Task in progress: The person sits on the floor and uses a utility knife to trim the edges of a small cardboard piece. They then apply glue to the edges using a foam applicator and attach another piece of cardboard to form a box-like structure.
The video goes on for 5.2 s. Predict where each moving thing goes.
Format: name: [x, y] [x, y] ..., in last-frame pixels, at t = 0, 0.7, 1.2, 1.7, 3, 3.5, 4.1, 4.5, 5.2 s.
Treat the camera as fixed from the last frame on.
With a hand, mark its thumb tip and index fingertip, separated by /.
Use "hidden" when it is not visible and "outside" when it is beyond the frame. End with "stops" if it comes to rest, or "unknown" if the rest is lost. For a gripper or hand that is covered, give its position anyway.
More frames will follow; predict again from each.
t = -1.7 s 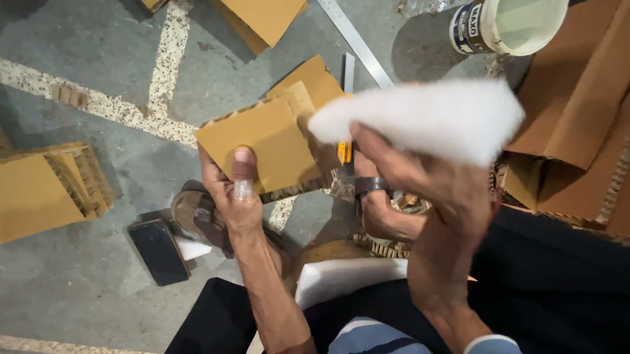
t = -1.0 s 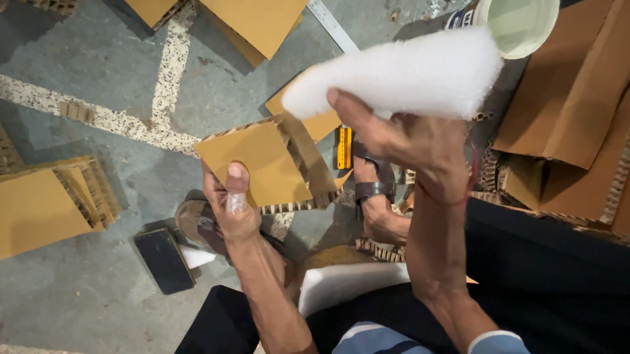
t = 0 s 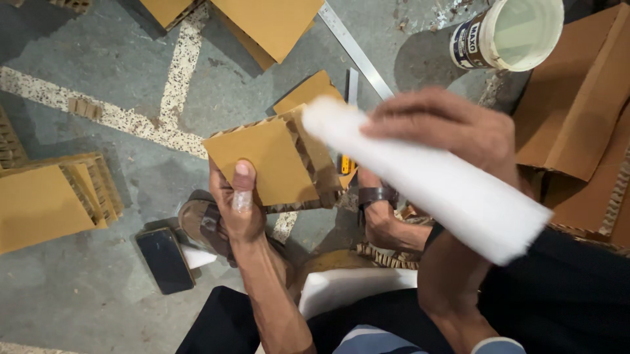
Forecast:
white foam applicator strip: [428, 182] [409, 189] [411, 175] [381, 122] [419, 91] [427, 179] [394, 196] [402, 180] [619, 27]
grooved folding honeycomb cardboard piece: [272, 162] [270, 161] [262, 156] [269, 162] [269, 163] [261, 152] [242, 150] [229, 143] [247, 131]
left hand: [241, 166]/[236, 136] [243, 168]/[239, 145] [238, 168]/[227, 140] [244, 167]/[233, 137] [244, 172]/[232, 146] [234, 168]/[219, 138] [212, 163]/[205, 142] [182, 167]/[187, 137] [192, 156]/[203, 130]
right hand: [373, 161]/[363, 133] [376, 194]/[373, 155] [356, 178]/[353, 168] [329, 106]/[319, 95] [349, 117]/[361, 89] [375, 196]/[384, 160] [354, 194]/[349, 168] [369, 188]/[363, 162] [573, 36]/[624, 15]

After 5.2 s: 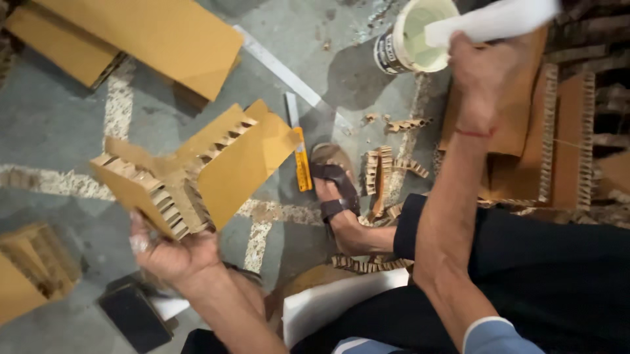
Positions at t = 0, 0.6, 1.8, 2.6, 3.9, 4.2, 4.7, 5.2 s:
white foam applicator strip: [492, 22] [440, 8] [473, 5] [321, 115] [315, 138] [368, 149] [355, 178] [348, 191]
grooved folding honeycomb cardboard piece: [187, 177] [193, 167] [236, 141] [201, 166] [196, 169] [199, 164] [200, 163] [194, 164]
left hand: [131, 215]/[139, 186] [139, 205]/[146, 175] [194, 182]/[210, 153] [223, 197]/[219, 168] [214, 200]/[211, 169] [213, 198]/[215, 172] [213, 203]/[212, 172] [201, 204]/[204, 177]
right hand: [460, 35]/[493, 11] [420, 34]/[438, 23] outside [271, 144]/[286, 118] [263, 168]/[258, 143] [290, 172]/[290, 151] [315, 200]/[298, 195] [312, 219]/[300, 198]

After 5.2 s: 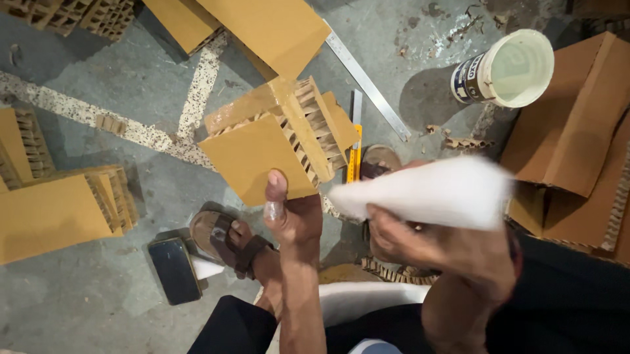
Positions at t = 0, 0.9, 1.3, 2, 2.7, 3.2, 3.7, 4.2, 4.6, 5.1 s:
white foam applicator strip: [428, 194] [457, 196] [405, 98] [461, 178] [387, 188] [415, 166] [446, 201] [482, 134] [415, 108] [394, 120]
grooved folding honeycomb cardboard piece: [273, 141] [276, 140] [274, 154] [268, 148] [258, 153] [255, 149] [255, 150] [236, 145] [178, 171] [203, 162]
left hand: [271, 178]/[277, 154] [276, 183]/[280, 158] [279, 185]/[279, 154] [268, 186]/[271, 161] [273, 185]/[277, 158] [257, 180]/[267, 153] [255, 180]/[265, 154] [227, 190]/[233, 171] [150, 214]/[154, 183] [170, 201]/[179, 175]
right hand: [383, 214]/[378, 190] [379, 207]/[394, 185] [339, 109]/[348, 95] [362, 180]/[369, 159] [343, 180]/[350, 162] [352, 169]/[366, 143] [361, 211]/[374, 180] [429, 148]/[442, 136] [395, 114]/[398, 107] [385, 122]/[381, 116]

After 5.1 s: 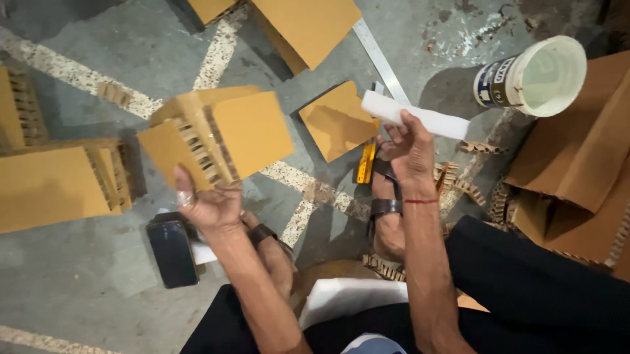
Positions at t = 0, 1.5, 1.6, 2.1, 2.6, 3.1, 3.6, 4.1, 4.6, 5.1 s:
white foam applicator strip: [414, 115] [482, 109] [517, 111] [496, 98] [473, 84] [395, 98] [524, 95] outside outside outside
grooved folding honeycomb cardboard piece: [215, 136] [246, 129] stops
small square cardboard piece: [338, 121] [377, 116] [386, 110] [388, 125] [396, 142] [377, 158] [384, 144] [410, 139] [387, 155] [395, 150]
left hand: [176, 174]/[186, 147] [362, 144]/[361, 135] [369, 140]/[368, 129] [362, 142]/[360, 129] [376, 147]/[365, 137] [322, 154]/[325, 163] [370, 154]/[356, 170] [388, 153]/[377, 149] [384, 149]/[408, 151] [397, 149]/[407, 157]
right hand: [406, 116]/[400, 109] [473, 110]/[463, 100] [496, 107]/[491, 93] [466, 62]/[486, 44] [443, 87]/[460, 80] [375, 106]/[385, 92] outside [625, 94]/outside [622, 89]/outside [612, 81]/outside

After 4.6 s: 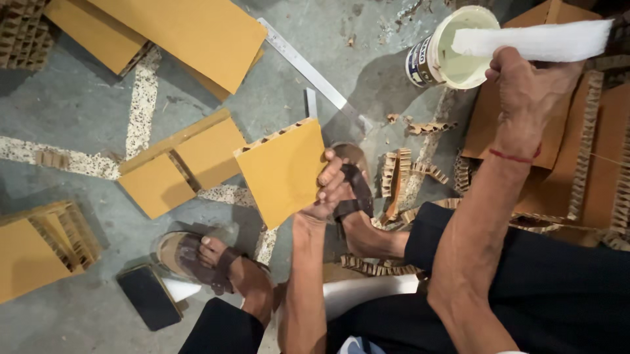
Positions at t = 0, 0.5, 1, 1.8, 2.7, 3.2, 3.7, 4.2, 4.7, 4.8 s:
white foam applicator strip: [532, 42] [519, 36] [504, 41] [488, 49] [538, 52] [398, 108] [331, 146] [334, 161] [312, 80] [314, 78]
small square cardboard piece: [282, 170] [286, 164] [298, 169] [334, 144] [331, 134] [272, 125] [214, 136] [191, 143] [206, 149] [207, 149]
left hand: [306, 158]/[329, 154] [318, 155]/[329, 161] [307, 161]/[328, 159] [286, 176]/[328, 154] [316, 155]/[316, 147] [281, 157]/[279, 152] [247, 161]/[249, 155] [238, 165]/[248, 160] [250, 170]/[259, 166] [251, 170]/[262, 166]
right hand: [506, 49]/[535, 32] [494, 44]/[532, 27] [487, 49]/[500, 38] [467, 70]/[496, 69] [544, 47]/[534, 53] [383, 120]/[395, 94] [291, 164]/[294, 149] [297, 157]/[287, 151] [263, 84]/[266, 70] [263, 85]/[268, 70]

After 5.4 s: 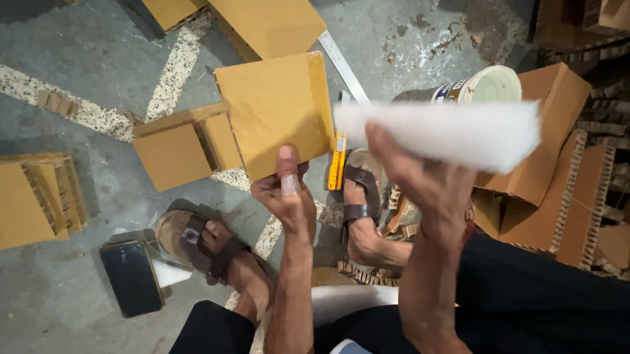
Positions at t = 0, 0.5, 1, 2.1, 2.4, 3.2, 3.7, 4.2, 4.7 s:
white foam applicator strip: [438, 130] [398, 152] [421, 154] [402, 120] [462, 127] [436, 87] [466, 127] [437, 143] [423, 136]
small square cardboard piece: [277, 113] [266, 111] [288, 122] [301, 132] [300, 129] [320, 135] [313, 127] [311, 129] [297, 112]
left hand: [284, 153]/[294, 155] [276, 149]/[283, 156] [273, 151]/[262, 134] [293, 157]/[278, 135] [287, 154]/[273, 131] [300, 154]/[286, 131] [295, 154]/[280, 126] [292, 154]/[279, 131] [279, 153]/[264, 135]
right hand: [373, 132]/[365, 126] [366, 141]/[367, 132] [375, 135]/[386, 124] [359, 121]/[366, 104] [400, 125]/[381, 124] [377, 85]/[384, 68] [408, 115]/[402, 105] [393, 136]/[404, 118] [364, 139]/[374, 126]

